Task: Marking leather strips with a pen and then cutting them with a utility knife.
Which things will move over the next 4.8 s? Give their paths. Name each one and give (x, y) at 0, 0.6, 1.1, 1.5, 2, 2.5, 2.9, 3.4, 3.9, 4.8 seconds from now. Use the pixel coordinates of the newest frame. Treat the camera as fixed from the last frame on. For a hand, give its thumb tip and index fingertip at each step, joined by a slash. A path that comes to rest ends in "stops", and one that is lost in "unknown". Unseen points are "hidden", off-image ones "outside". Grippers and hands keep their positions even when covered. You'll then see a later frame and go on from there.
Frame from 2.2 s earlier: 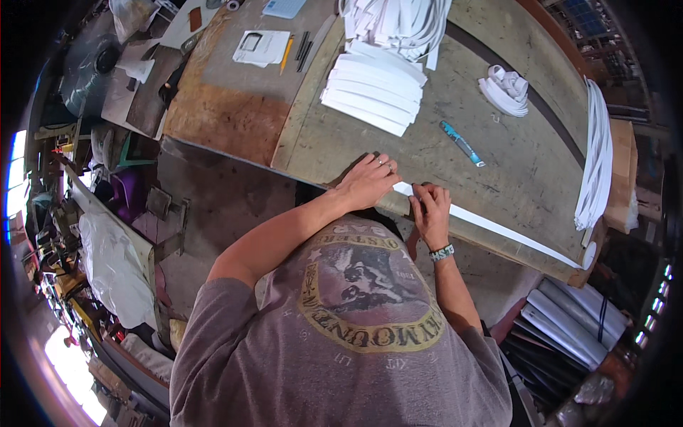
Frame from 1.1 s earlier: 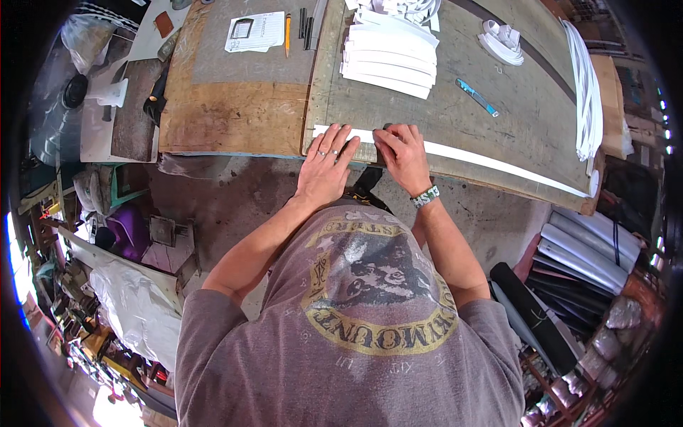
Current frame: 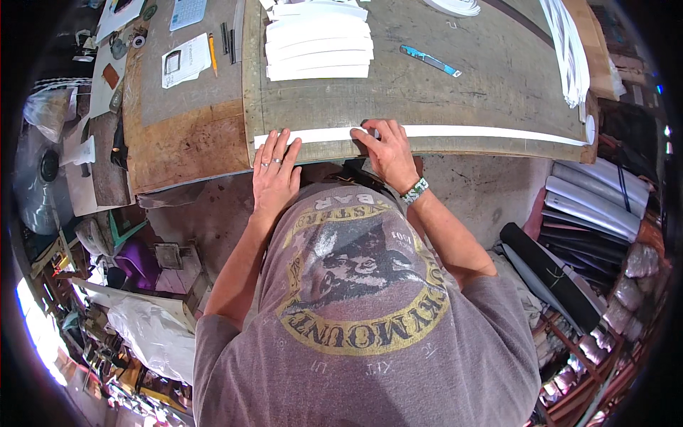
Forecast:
blue utility knife: (430, 60) (430, 60) (423, 60) (438, 76) (396, 153) (373, 169) (372, 168) (369, 166) (369, 171) (427, 91)
long white leather strip: (429, 130) (429, 130) (427, 131) (424, 129) (429, 129) (433, 128) (431, 128) (431, 130) (432, 132) (480, 132)
left hand: (295, 169)/(299, 139) (342, 159)/(345, 137) (341, 139)/(342, 136) (341, 138)/(342, 136) (341, 140)/(342, 137) (340, 138)/(341, 134) (341, 139)/(342, 134) (339, 131)/(349, 127) (338, 133)/(356, 131) (319, 145)/(313, 137)
right hand: (369, 145)/(356, 133) (369, 149)/(356, 132) (433, 67)/(433, 57) (415, 69)/(416, 76) (389, 132)/(380, 134) (361, 150)/(361, 140) (361, 150)/(361, 142) (359, 148)/(359, 140) (362, 151)/(361, 143) (421, 94)/(435, 102)

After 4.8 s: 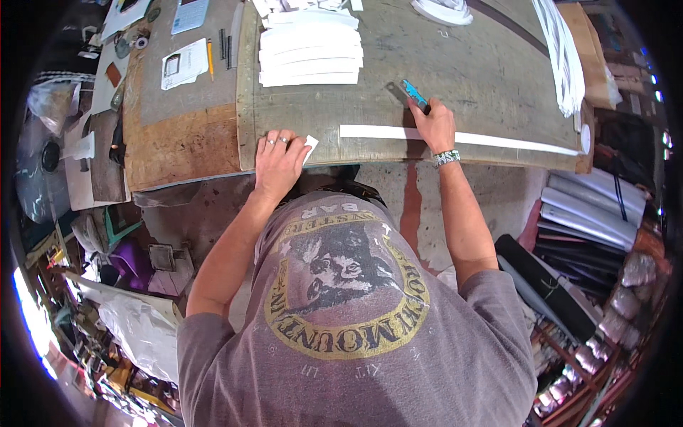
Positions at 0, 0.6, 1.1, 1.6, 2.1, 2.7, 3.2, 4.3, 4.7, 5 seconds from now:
blue utility knife: (416, 97) (415, 75) (415, 75) (415, 75) (415, 75) (415, 75) (415, 75) (402, 65) stops
long white leather strip: (465, 139) (465, 139) (465, 139) (465, 139) (475, 136) (477, 137) (420, 133) (401, 135) (416, 134) (422, 135)
short white leather piece: (307, 143) (300, 148) (311, 45) stops
left hand: (309, 150)/(303, 141) (328, 137)/(323, 130) (265, 58)/(258, 59) (262, 51)/(251, 44) (353, 135)/(349, 118) (352, 142)/(353, 130) (317, 167)/(315, 139) (285, 171)/(286, 145) stops
right hand: (412, 101)/(425, 109) (341, 135)/(340, 125) (357, 44)/(360, 49) (357, 43)/(356, 42) (421, 109)/(425, 96) (392, 137)/(389, 123) (350, 138)/(344, 128) (400, 86)/(401, 69) (408, 76)/(410, 69) (399, 83)/(406, 80)

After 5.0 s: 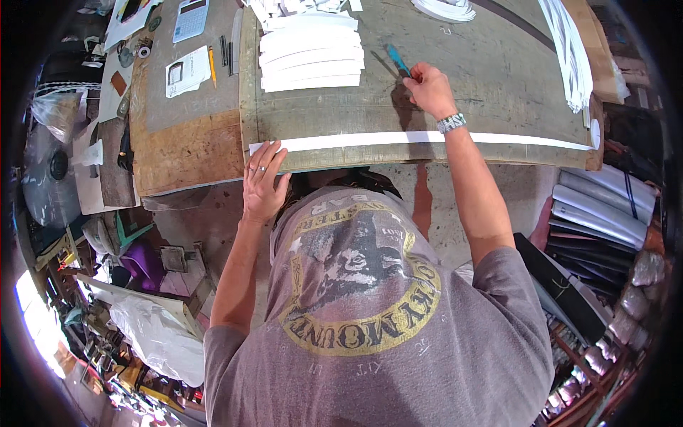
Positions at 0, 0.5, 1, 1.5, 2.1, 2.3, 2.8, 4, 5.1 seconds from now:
blue utility knife: (402, 66) (410, 116) (361, 174) (358, 174) (353, 172) (353, 170) (355, 170) (440, 65) (440, 65)
long white leather strip: (427, 137) (441, 135) (422, 135) (423, 135) (424, 137) (424, 139) (425, 137) (482, 140) (482, 140)
short white leather piece: hidden hidden hidden hidden hidden hidden hidden (317, 129) (312, 65)
left hand: (286, 174)/(285, 150) (284, 174)/(285, 148) (284, 174)/(287, 148) (285, 173)/(286, 147) (337, 148)/(338, 140) (338, 146)/(339, 141) (336, 147)/(336, 143) (329, 131)/(324, 125) (266, 66)/(255, 70)
right hand: (403, 83)/(410, 80) (401, 96)/(399, 110) (359, 156)/(356, 147) (355, 157)/(354, 148) (353, 157)/(354, 148) (353, 156)/(354, 148) (351, 158)/(352, 150) (354, 123)/(354, 116) (374, 62)/(384, 67)

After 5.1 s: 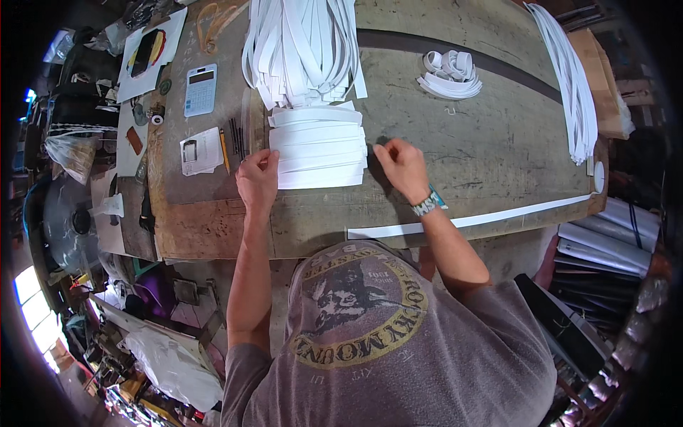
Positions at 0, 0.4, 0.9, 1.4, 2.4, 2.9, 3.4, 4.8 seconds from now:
blue utility knife: (438, 199) (438, 199) (438, 199) (438, 199) (438, 199) (405, 145) (417, 204) (353, 283)
long white leather strip: (478, 219) (478, 219) (506, 215) (473, 219) (412, 219) (419, 220) stops
left hand: (276, 152)/(266, 152) (329, 196)/(324, 184) (359, 229)/(362, 221) (334, 244)/(338, 236) (317, 253)/(313, 230) (308, 250)/(308, 231) stops
right hand: (378, 151)/(388, 154) (428, 191)/(432, 181) (392, 224)/(396, 213) (376, 229)/(376, 224) (331, 228)/(327, 219) (415, 145)/(420, 135) (407, 167)/(407, 170) (355, 241)/(356, 232)

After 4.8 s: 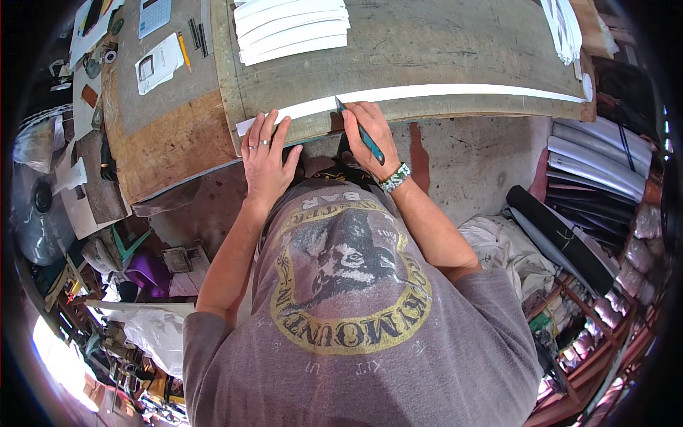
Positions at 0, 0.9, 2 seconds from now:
blue utility knife: (362, 131) (361, 138) (412, 40)
long white leather strip: (418, 91) (419, 99) (478, 90)
left hand: (295, 147)/(289, 117) (330, 113)/(329, 106) (308, 116)/(300, 100)
right hand: (348, 115)/(347, 106) (348, 118)/(347, 112) (400, 51)/(418, 46)

